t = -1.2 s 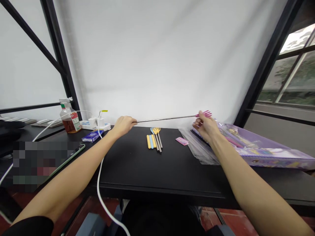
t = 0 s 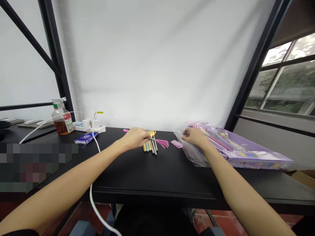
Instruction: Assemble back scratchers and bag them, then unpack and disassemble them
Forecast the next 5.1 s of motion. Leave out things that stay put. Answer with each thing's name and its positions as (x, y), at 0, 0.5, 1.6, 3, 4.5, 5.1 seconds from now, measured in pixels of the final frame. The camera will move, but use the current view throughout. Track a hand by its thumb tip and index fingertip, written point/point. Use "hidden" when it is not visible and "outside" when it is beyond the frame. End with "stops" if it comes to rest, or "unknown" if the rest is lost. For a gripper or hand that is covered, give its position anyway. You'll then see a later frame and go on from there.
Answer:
pink telescopic back scratcher: (147, 138) (151, 141) (153, 132) (155, 126) (168, 135) (167, 138)
clear plastic sleeve bag: (191, 148) (191, 147) (149, 129) (150, 133) (133, 129) (132, 130)
left hand: (150, 138)/(149, 141) (153, 142)/(150, 145) (158, 127)/(162, 131) (145, 123)/(143, 122) (148, 129)/(145, 123) (148, 128)/(144, 125)
right hand: (183, 138)/(184, 136) (189, 142)/(185, 137) (151, 143)/(152, 145) (159, 131)/(161, 133) (175, 134)/(176, 137) (172, 136)/(175, 141)

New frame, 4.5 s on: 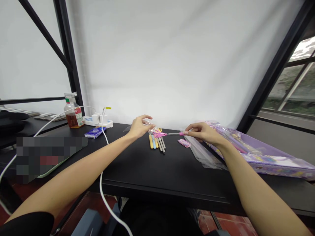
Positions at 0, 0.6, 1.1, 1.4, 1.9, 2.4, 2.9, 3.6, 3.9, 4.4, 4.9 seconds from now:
pink telescopic back scratcher: (176, 134) (175, 136) (175, 129) (166, 127) (155, 121) (153, 125) (151, 121) (148, 118) (146, 118) (152, 123) (155, 129)
clear plastic sleeve bag: (140, 126) (140, 127) (138, 126) (153, 127) (147, 117) (147, 118) (149, 119) (150, 119) (147, 119) (152, 123) (155, 128)
left hand: (156, 126)/(153, 120) (156, 126)/(152, 122) (157, 124)/(154, 120) (164, 123)/(168, 123) (151, 111)/(158, 119) (152, 112)/(160, 120) (160, 118)/(169, 128) (168, 130)/(170, 125) (162, 129)/(157, 113) (163, 130)/(162, 117) (161, 125)/(160, 119)
right hand: (184, 133)/(185, 136) (181, 135)/(183, 139) (182, 129)/(183, 132) (176, 128)/(177, 130) (173, 134)/(175, 131) (170, 143)/(173, 140) (169, 138)/(175, 135) (166, 136)/(173, 137) (168, 133)/(171, 136) (170, 139)/(171, 138) (166, 141)/(169, 139)

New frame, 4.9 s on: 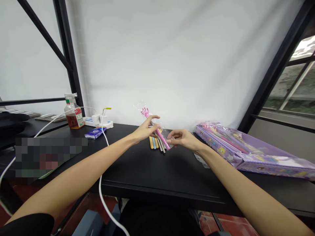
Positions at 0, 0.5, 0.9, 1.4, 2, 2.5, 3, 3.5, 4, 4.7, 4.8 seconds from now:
pink telescopic back scratcher: (156, 129) (166, 151) (170, 164) (172, 167) (172, 168) (174, 171) (175, 172) (175, 173) (175, 174) (174, 173) (171, 168)
clear plastic sleeve bag: (156, 128) (171, 157) (178, 172) (179, 174) (179, 175) (181, 180) (181, 180) (181, 182) (182, 182) (180, 182) (176, 176)
small pink label card: (185, 143) (185, 143) (183, 141) (181, 137) (167, 130) (166, 133) (165, 134) (165, 134) (163, 137) (165, 135) (163, 132)
left hand: (161, 125)/(160, 119) (164, 139)/(159, 129) (168, 149)/(167, 140) (158, 136)/(160, 131) (163, 127)/(160, 131) (165, 129)/(166, 128) (165, 130)/(166, 127) (165, 130)/(166, 126) (163, 128)/(165, 125) (163, 135)/(161, 133) (163, 130)/(160, 130)
right hand: (166, 142)/(169, 139) (176, 138)/(179, 141) (182, 142)/(184, 140) (180, 140)/(180, 136) (171, 134)/(165, 133) (172, 133)/(166, 131) (173, 133)/(166, 131) (171, 134)/(165, 133) (170, 136)/(163, 133) (165, 152)/(172, 157) (163, 147)/(168, 153)

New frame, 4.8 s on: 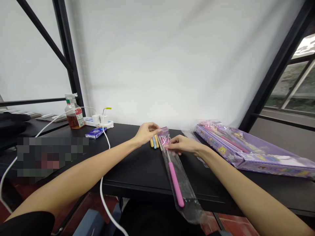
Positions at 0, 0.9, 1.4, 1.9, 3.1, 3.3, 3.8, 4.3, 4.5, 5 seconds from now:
pink telescopic back scratcher: (172, 167) (175, 130) (228, 127) (226, 139) hidden hidden hidden hidden hidden hidden
clear plastic sleeve bag: (177, 175) (177, 132) (228, 127) (226, 139) hidden hidden hidden hidden hidden hidden
small pink label card: (163, 132) (154, 108) (211, 99) (211, 120) hidden hidden hidden hidden hidden hidden
yellow handle grip: (152, 144) (152, 144) (152, 144) (152, 144) (152, 144) (152, 144) (150, 141) (148, 136) (149, 131) (154, 135)
telescopic rod with yellow claw: hidden (163, 136) (163, 136) (163, 136) (163, 136) (163, 136) (169, 138) (174, 138) (176, 128) (168, 136)
left hand: (163, 130)/(160, 130) (164, 119)/(162, 117) (213, 141)/(213, 136) (223, 144)/(220, 137) (161, 133)/(159, 135) (152, 135)/(153, 136) (151, 138)/(150, 139) (146, 138)/(151, 132) (146, 132)/(153, 125) (155, 137)/(159, 135)
right hand: (164, 147)/(169, 152) (172, 130)/(173, 134) (222, 120)/(223, 114) (227, 132)/(220, 130) (178, 123)/(177, 125) (166, 134)/(163, 133) (173, 144)/(171, 143) (175, 144)/(172, 137) (177, 135)/(175, 125) (173, 139)/(170, 136)

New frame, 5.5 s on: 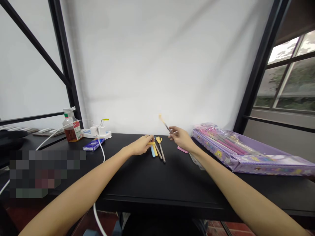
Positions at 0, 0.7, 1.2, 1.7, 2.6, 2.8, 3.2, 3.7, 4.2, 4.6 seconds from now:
telescopic rod with yellow claw: (168, 128) (174, 128) (180, 135) (180, 136) (169, 133) (169, 135) (171, 142) (172, 143) (169, 144) (167, 141)
left hand: (153, 145)/(154, 144) (154, 142)/(157, 140) (160, 141)/(162, 142) (160, 141)/(159, 144) (158, 138)/(157, 141) (157, 139)/(154, 144) (157, 138)/(156, 141) (139, 117)/(157, 124) (142, 120)/(158, 130) (161, 141)/(160, 142)
right hand: (170, 135)/(166, 130) (168, 131)/(172, 129) (175, 126)/(175, 135) (174, 131)/(180, 142) (178, 124)/(184, 131) (178, 130)/(180, 136) (177, 145)/(180, 149) (176, 144)/(182, 149) (167, 146)/(174, 151) (167, 144)/(171, 147)

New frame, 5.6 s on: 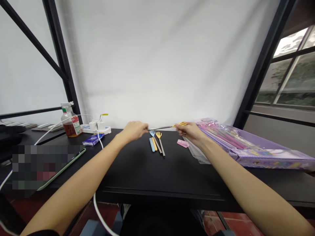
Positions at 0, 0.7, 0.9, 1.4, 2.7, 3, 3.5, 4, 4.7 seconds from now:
yellow handle grip: hidden (115, 132) (110, 130) (115, 132) (149, 131) (138, 126) (120, 126) (149, 133) (122, 134)
telescopic rod with yellow claw: (166, 127) (168, 123) (174, 124) (167, 124) (167, 127) (170, 123) (178, 123) (167, 130) (182, 127)
left hand: (146, 131)/(145, 131) (142, 128)/(143, 127) (137, 127)/(138, 128) (148, 128)/(147, 129) (159, 132)/(156, 134) (147, 127)/(149, 126) (131, 128)/(131, 128) (159, 134)/(157, 137) (128, 137)/(129, 135)
right hand: (174, 123)/(179, 125) (196, 115)/(198, 117) (219, 116)/(217, 119) (186, 116)/(187, 120) (166, 124)/(165, 127) (183, 115)/(185, 119) (222, 117)/(220, 118) (161, 129)/(165, 134) (232, 118)/(227, 121)

